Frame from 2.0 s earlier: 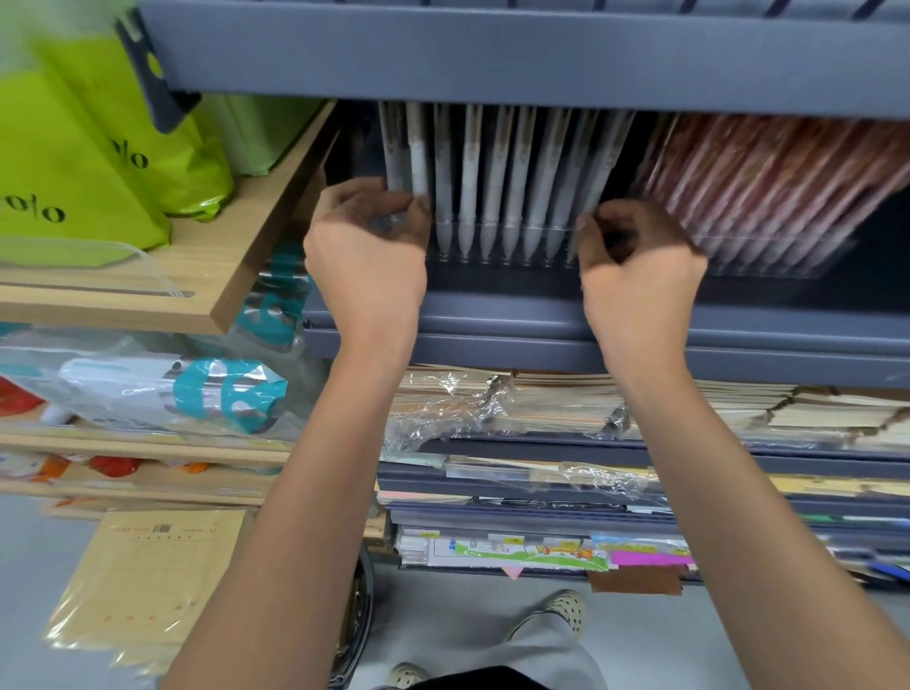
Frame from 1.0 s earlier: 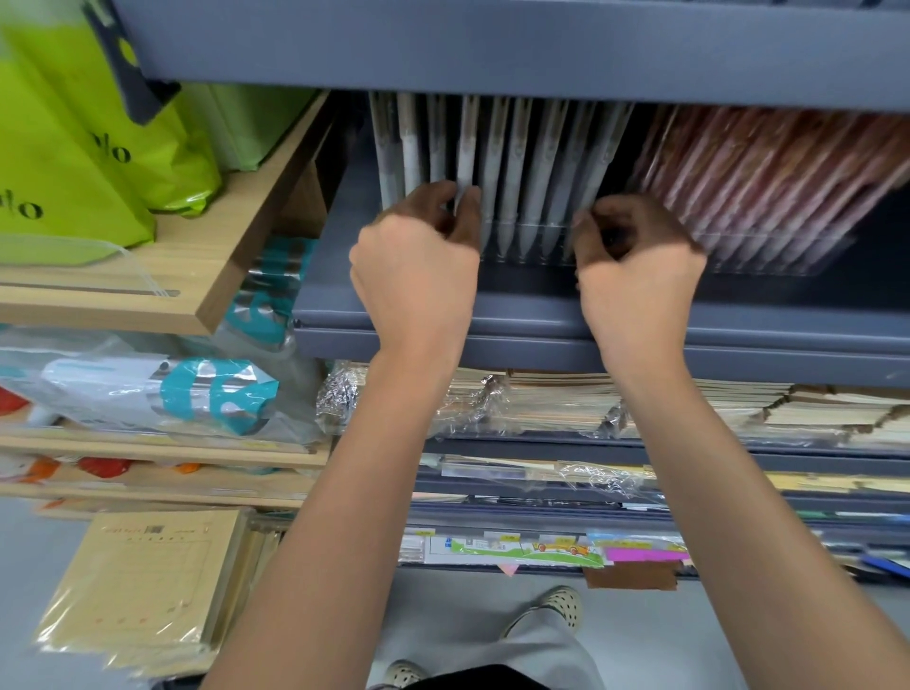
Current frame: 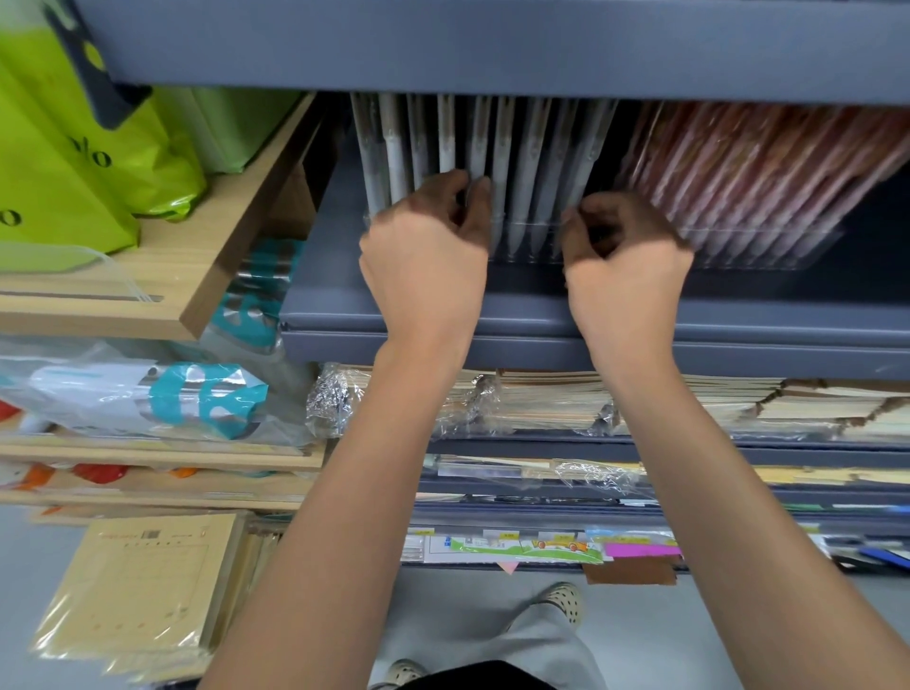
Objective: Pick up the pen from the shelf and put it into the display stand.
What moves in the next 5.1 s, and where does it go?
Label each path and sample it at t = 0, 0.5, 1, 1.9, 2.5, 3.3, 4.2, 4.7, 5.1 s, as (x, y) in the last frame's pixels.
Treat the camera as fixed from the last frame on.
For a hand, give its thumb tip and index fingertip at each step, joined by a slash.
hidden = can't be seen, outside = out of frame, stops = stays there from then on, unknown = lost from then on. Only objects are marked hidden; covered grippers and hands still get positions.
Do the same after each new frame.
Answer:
left hand: (480, 168)/(475, 192) (473, 170)/(481, 206) (493, 176)/(484, 195) (499, 180)/(494, 187) (531, 175)/(522, 195) (658, 201)/(634, 201) (653, 214)/(626, 206) (734, 214)/(721, 236) (725, 215)/(717, 232)
right hand: (580, 208)/(580, 205) (580, 205)/(578, 206) (580, 208)/(578, 209) (581, 211)/(577, 210) (607, 206)/(602, 207) (846, 205)/(850, 190) (846, 212)/(838, 204) stops

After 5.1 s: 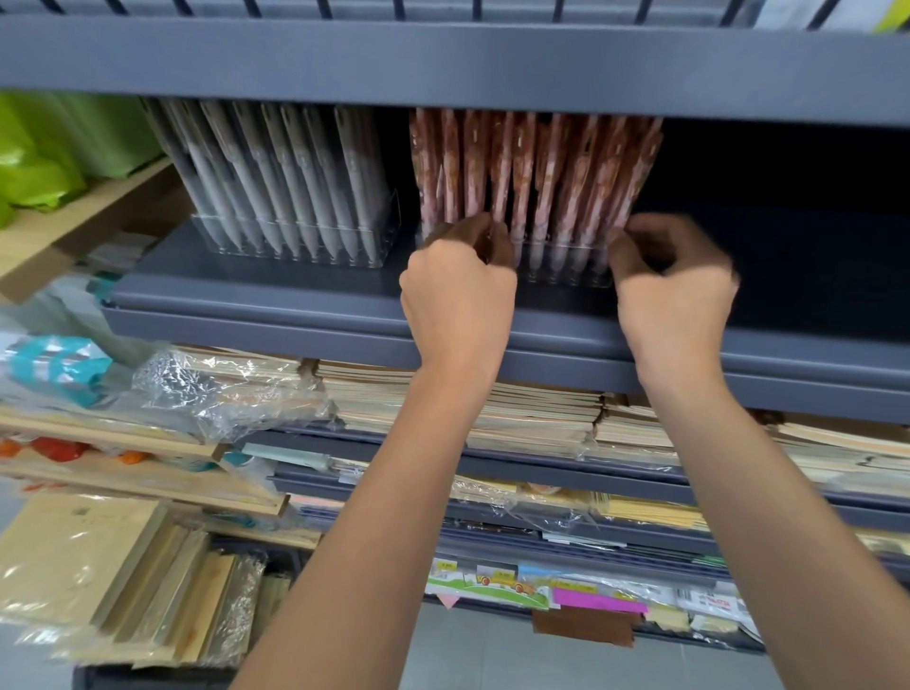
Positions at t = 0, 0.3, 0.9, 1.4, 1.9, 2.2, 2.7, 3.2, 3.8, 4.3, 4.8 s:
left hand: (493, 226)/(500, 243) (499, 223)/(491, 229) (497, 221)/(492, 214) (493, 222)/(489, 222) (538, 219)/(537, 217) (544, 217)/(544, 214) (543, 220)/(543, 217) (543, 221)/(542, 204) (547, 217)/(541, 212) (520, 220)/(520, 218) (519, 223)/(519, 214)

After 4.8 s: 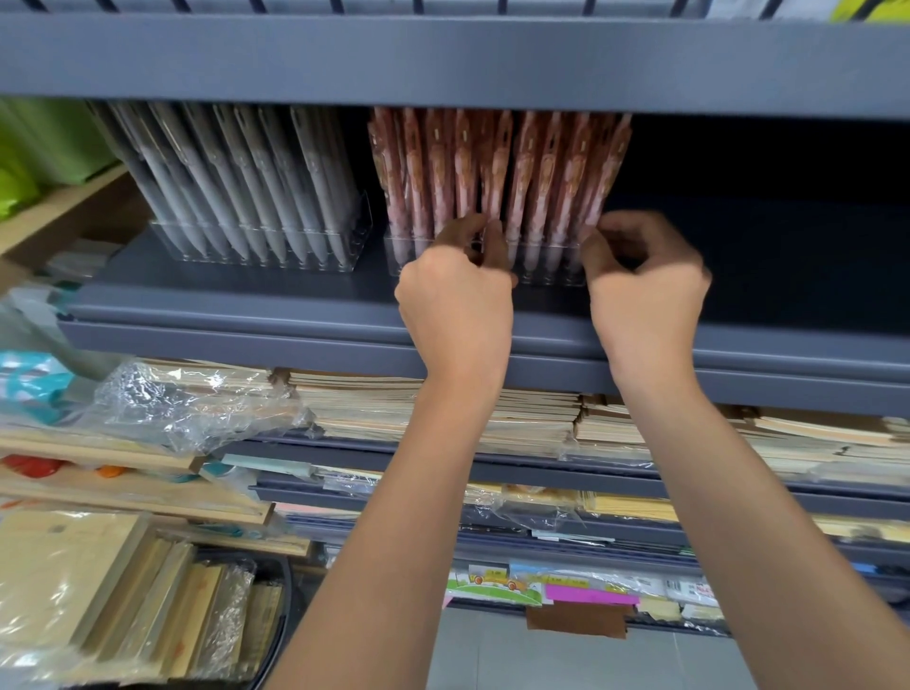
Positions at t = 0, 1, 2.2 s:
left hand: (488, 222)/(489, 213) (433, 218)/(433, 221) (438, 226)/(446, 228)

